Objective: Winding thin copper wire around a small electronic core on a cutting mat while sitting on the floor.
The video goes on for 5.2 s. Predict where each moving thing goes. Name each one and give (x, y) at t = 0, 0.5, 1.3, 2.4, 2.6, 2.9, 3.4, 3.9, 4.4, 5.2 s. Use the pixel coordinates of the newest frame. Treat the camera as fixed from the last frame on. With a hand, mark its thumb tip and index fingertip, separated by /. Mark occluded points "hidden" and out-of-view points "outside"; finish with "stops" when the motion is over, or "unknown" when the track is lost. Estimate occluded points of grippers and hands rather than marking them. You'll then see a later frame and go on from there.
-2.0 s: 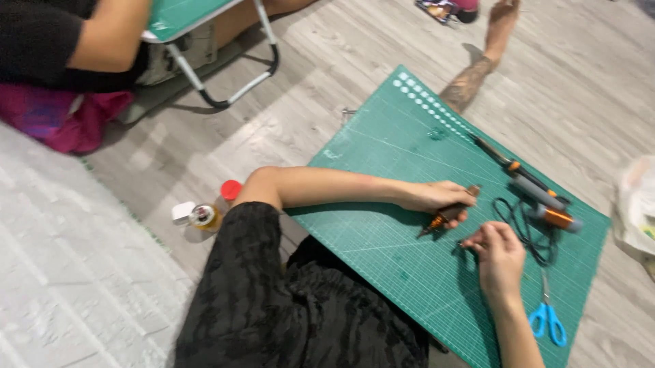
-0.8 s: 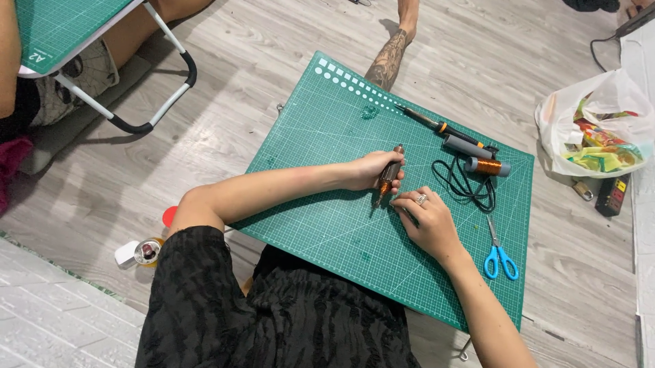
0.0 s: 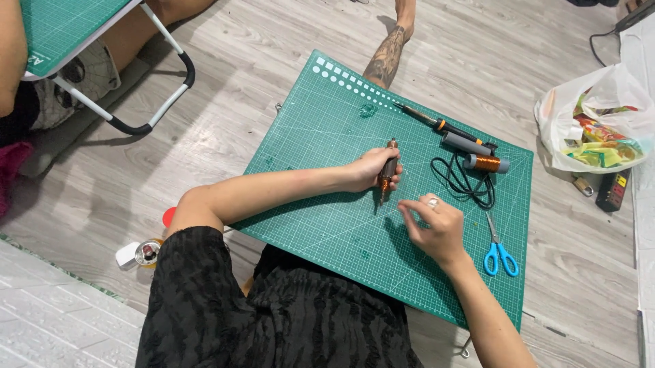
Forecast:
left hand: (394, 148)/(397, 156) (392, 147)/(396, 156) (400, 149)/(401, 157) (406, 155)/(404, 164) (405, 155)/(403, 164) (403, 148)/(401, 159) (398, 144)/(400, 153) stops
right hand: (404, 204)/(402, 204) (420, 197)/(411, 202) (436, 193)/(420, 189) (445, 191)/(437, 190) (441, 199)/(437, 196) (413, 203)/(412, 182) (396, 199)/(395, 199) (432, 199)/(415, 199) (460, 196)/(454, 200) (407, 200)/(404, 192)

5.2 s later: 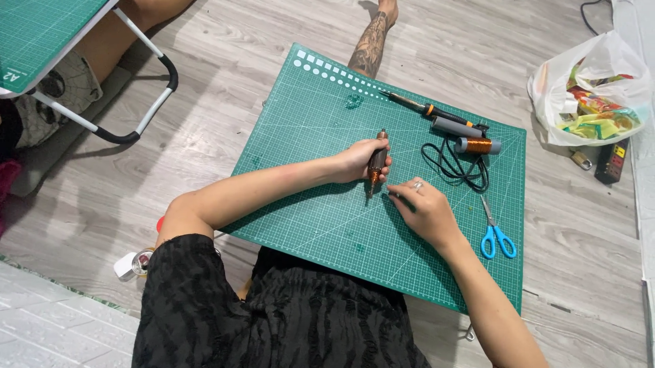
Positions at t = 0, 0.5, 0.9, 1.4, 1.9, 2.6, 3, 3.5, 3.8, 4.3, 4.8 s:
right hand: (394, 195)/(390, 187) (378, 201)/(371, 205) (430, 189)/(417, 189) (459, 187)/(464, 168) (407, 190)/(403, 180) (413, 201)/(402, 202) (467, 187)/(472, 184) (475, 184)/(476, 167) (448, 177)/(444, 174) (410, 185)/(397, 180) (389, 211)/(379, 210)

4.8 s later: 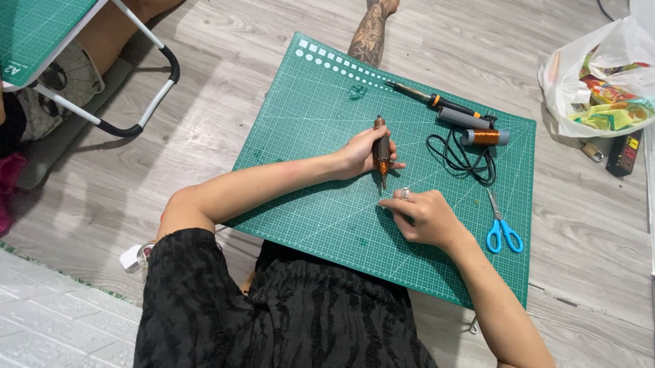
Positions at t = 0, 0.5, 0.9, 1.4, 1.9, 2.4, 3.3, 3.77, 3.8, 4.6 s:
left hand: (383, 124)/(388, 132) (386, 127)/(391, 137) (389, 130)/(392, 143) (397, 141)/(399, 155) (393, 134)/(395, 143) (387, 131)/(390, 141) (382, 125)/(386, 134) stops
right hand: (395, 206)/(384, 205) (456, 181)/(441, 180) (457, 191)/(449, 187) (495, 192)/(511, 165) (456, 178)/(457, 169) (396, 186)/(395, 174) (410, 183)/(407, 183) (407, 186)/(403, 183) stops

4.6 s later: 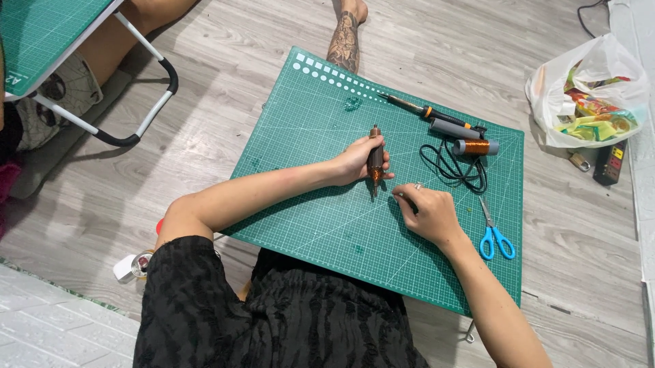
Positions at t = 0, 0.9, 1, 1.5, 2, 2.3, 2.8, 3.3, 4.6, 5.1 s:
brown core with copper winding: (376, 158) (376, 158) (376, 158) (376, 158) (376, 158) (375, 157) (371, 155) (370, 152) (367, 147) (369, 147)
left hand: (380, 134)/(382, 143) (379, 135)/(383, 143) (380, 134)/(383, 143) (379, 134)/(382, 143) (380, 134)/(383, 142) (380, 134)/(383, 143) (374, 131)/(377, 138) (370, 128)/(373, 135) (360, 125)/(365, 131) (363, 124)/(367, 131)
right hand: (401, 196)/(396, 192) (400, 195)/(396, 192) (400, 195)/(397, 192) (399, 195)/(394, 192) (399, 194)/(393, 192) (398, 194)/(393, 193) (421, 191)/(406, 191) (458, 170)/(441, 167) (383, 201)/(380, 202) (389, 198)/(386, 201)

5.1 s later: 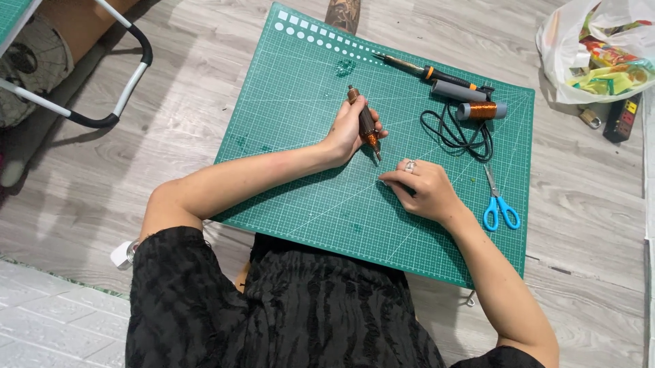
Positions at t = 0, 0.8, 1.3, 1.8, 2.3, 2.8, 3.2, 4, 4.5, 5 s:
right hand: (388, 176)/(385, 179) (388, 176)/(386, 179) (387, 178)/(386, 180) (387, 177)/(385, 180) (384, 182)/(381, 185) (383, 184)/(378, 188) (386, 187)/(381, 189) (435, 154)/(419, 154) (440, 161)/(425, 155) (423, 171)/(404, 167)

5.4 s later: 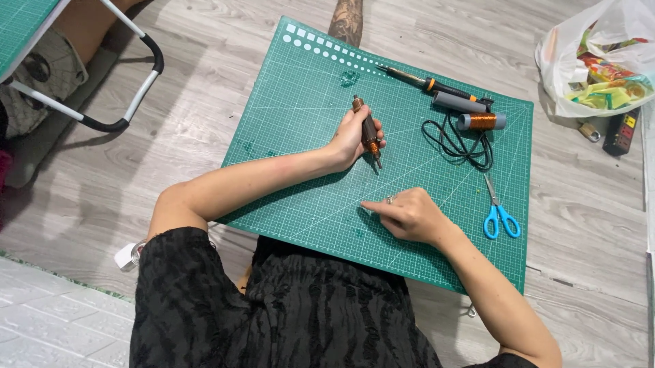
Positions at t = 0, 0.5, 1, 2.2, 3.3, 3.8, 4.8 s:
right hand: (386, 204)/(363, 204) (473, 155)/(454, 149) (451, 160)/(435, 136) (448, 152)/(435, 149) (456, 145)/(432, 142) (395, 200)/(392, 186) (388, 177)/(378, 177)

